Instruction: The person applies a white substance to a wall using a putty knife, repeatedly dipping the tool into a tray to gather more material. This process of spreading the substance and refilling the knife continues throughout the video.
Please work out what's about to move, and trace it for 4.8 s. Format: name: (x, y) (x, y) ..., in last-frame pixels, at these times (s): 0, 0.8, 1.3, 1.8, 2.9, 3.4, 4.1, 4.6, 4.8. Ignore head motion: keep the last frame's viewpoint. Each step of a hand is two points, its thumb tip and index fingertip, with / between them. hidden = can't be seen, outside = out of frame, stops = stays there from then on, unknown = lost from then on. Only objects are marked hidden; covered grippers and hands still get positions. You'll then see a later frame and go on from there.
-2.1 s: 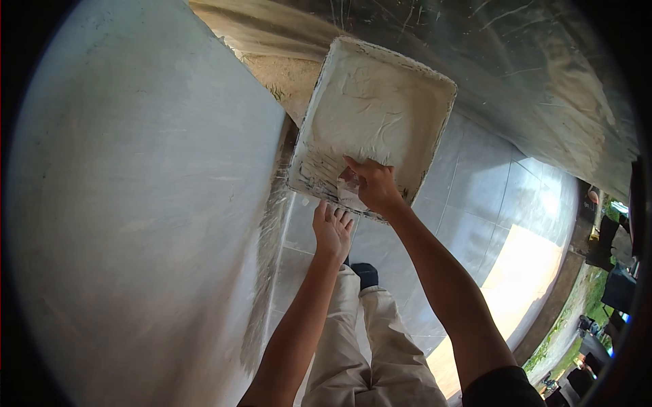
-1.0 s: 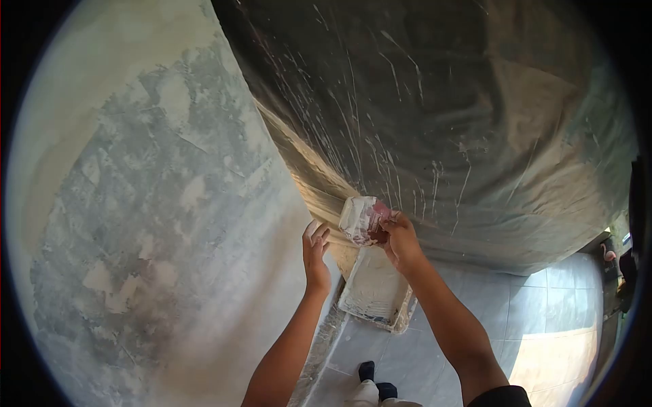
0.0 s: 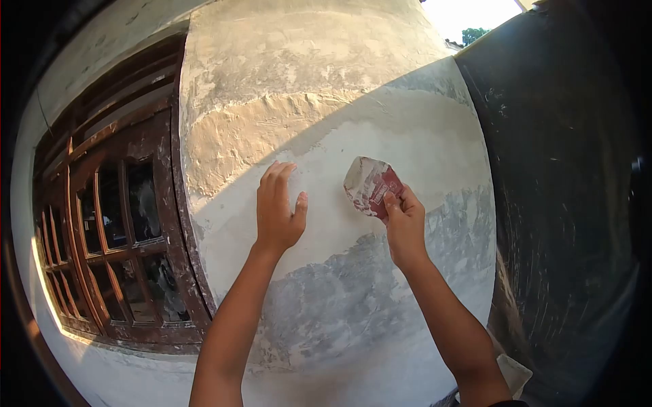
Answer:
red plaster-covered putty scraper: (373, 188) (235, 192) (250, 167) (259, 157) (241, 168) (249, 163) (242, 166) (264, 153) (271, 161)
left hand: (302, 194)/(295, 166) (193, 185)/(176, 169) (195, 186)/(178, 171) (198, 186)/(181, 172) stops
right hand: (388, 192)/(381, 184) (232, 216)/(225, 196) (264, 163)/(256, 135) (266, 149)/(258, 128) (259, 157)/(253, 134) (271, 155)/(270, 132) (262, 156)/(259, 132) (277, 155)/(278, 130) (279, 159)/(281, 137)

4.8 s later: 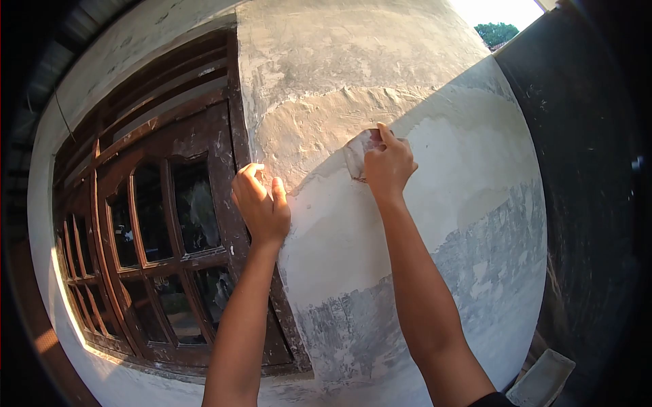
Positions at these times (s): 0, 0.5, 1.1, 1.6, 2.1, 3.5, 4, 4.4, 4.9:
red plaster-covered putty scraper: (362, 155) (337, 158) (342, 150) (376, 151) (336, 156) (514, 214) (585, 239) (591, 291) (569, 346)
left hand: (277, 181)/(260, 167) (276, 181)/(261, 167) (276, 181)/(261, 167) (275, 180)/(261, 167) (275, 181)/(262, 167) (495, 226)/(490, 209) (572, 246)/(568, 231) (576, 291)/(577, 276) (553, 350)/(555, 338)
right hand: (372, 152)/(370, 128) (364, 151)/(359, 126) (365, 144)/(362, 121) (383, 146)/(380, 126) (363, 150)/(358, 124) (526, 204)/(521, 186) (594, 233)/(592, 217) (599, 288)/(600, 273) (575, 343)/(577, 332)

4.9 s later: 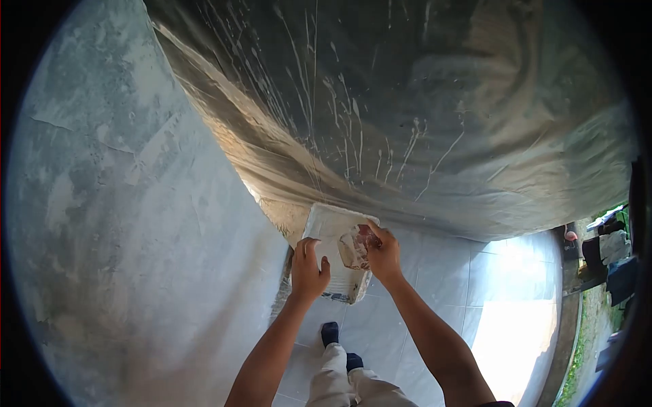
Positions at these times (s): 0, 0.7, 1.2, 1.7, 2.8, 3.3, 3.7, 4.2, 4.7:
red plaster-covered putty scraper: (357, 247) (341, 287) (345, 260) (353, 267) (343, 259) (342, 257) (341, 267) (338, 272) (335, 282)
left hand: (323, 259)/(317, 241) (313, 295)/(310, 300) (310, 285)/(313, 294) (313, 290)/(315, 295) (316, 292)/(320, 299) stops
right hand: (370, 241)/(367, 220) (350, 282)/(349, 274) (352, 260)/(347, 251) (359, 269)/(359, 259) (351, 257)/(343, 251) (347, 254)/(341, 249) (347, 263)/(339, 255) (346, 270)/(338, 263) (344, 280)/(338, 272)

